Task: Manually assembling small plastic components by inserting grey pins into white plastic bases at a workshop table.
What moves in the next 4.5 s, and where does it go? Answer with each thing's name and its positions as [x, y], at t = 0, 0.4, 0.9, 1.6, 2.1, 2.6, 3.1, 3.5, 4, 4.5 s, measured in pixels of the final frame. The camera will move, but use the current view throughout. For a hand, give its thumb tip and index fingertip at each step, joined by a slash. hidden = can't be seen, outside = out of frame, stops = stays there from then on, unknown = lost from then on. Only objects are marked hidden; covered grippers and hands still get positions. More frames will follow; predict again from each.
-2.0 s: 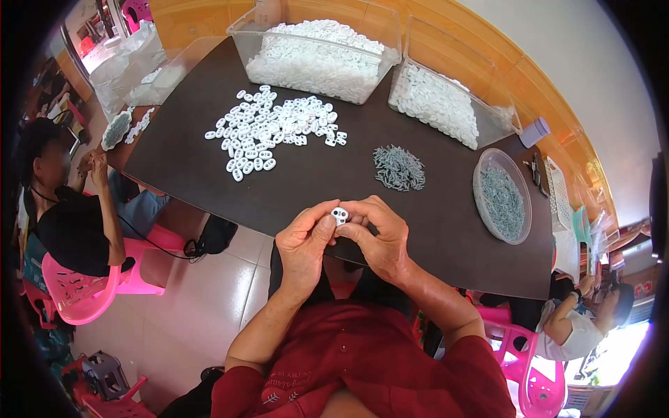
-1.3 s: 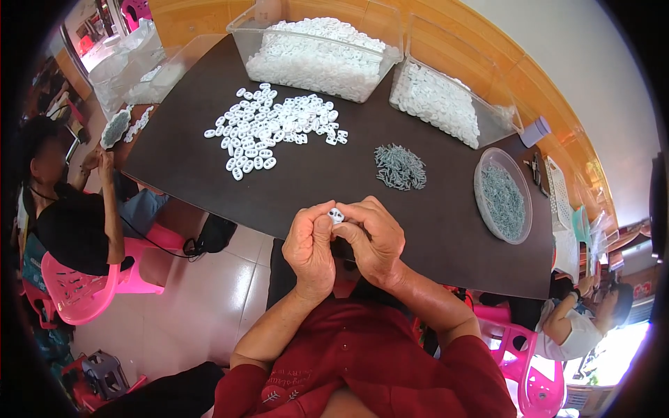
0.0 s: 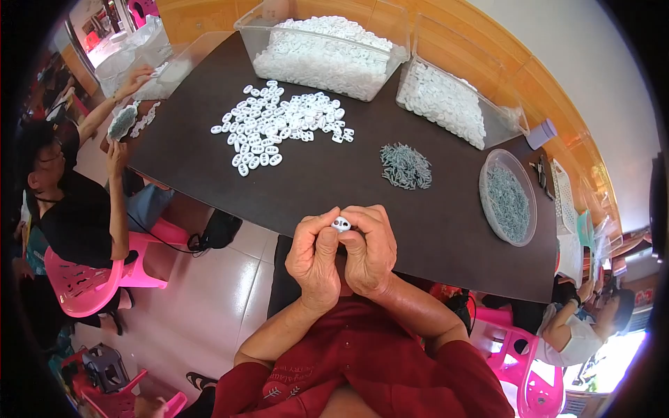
small white plastic insert: hidden hidden hidden hidden hidden [328, 152] [335, 167] [342, 181] [352, 201] [364, 220]
left hand: [330, 230]/[336, 215] [331, 237]/[337, 222] [336, 240]/[337, 227] [321, 184]/[319, 174] [327, 146]/[333, 143] [321, 155]/[324, 144] [328, 153]/[327, 149] [324, 158]/[324, 155] [349, 196]/[347, 197] [364, 211]/[362, 215]
right hand: [339, 231]/[348, 214] [335, 237]/[347, 221] [341, 238]/[349, 226] [465, 90]/[468, 84] [461, 82]/[464, 75] [453, 128]/[455, 122] [420, 180]/[420, 176] [417, 196]/[416, 190] [409, 203]/[413, 200] [407, 204]/[415, 202]

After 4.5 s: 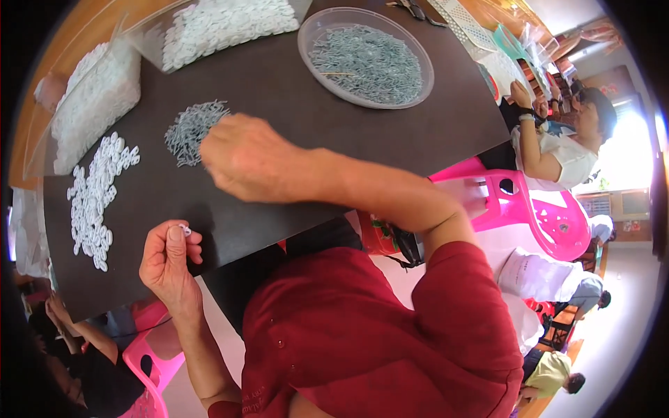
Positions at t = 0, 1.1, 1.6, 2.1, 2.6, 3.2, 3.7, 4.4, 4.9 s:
small white plastic insert: [185, 230] [172, 231] [175, 234] [169, 236] [193, 234] [193, 238] [185, 238] [175, 229] [169, 230]
grey pin: hidden hidden hidden hidden [206, 233] [204, 234] [192, 238] [182, 227] [173, 232]
left hand: [174, 225]/[183, 225] [166, 233]/[171, 226] [174, 240]/[173, 228] [170, 236]/[170, 227] [191, 235]/[194, 231] [193, 241]/[196, 235] [185, 243]/[186, 231] [176, 233]/[175, 223] [169, 234]/[169, 223]
right hand: [218, 171]/[220, 165] [188, 228]/[190, 227] [196, 228]/[198, 224] [189, 224]/[197, 218] [216, 224]/[213, 223] [207, 233]/[210, 230] [197, 233]/[197, 231] [185, 222]/[185, 220] [176, 226]/[176, 223]

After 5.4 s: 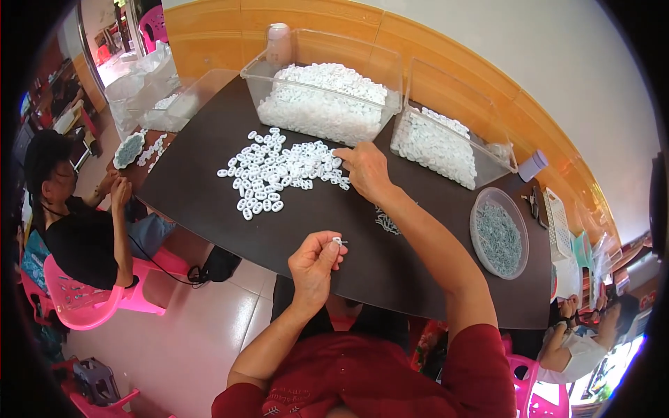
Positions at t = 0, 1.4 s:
right hand: [347, 163]/[339, 154] [351, 244]/[354, 239]

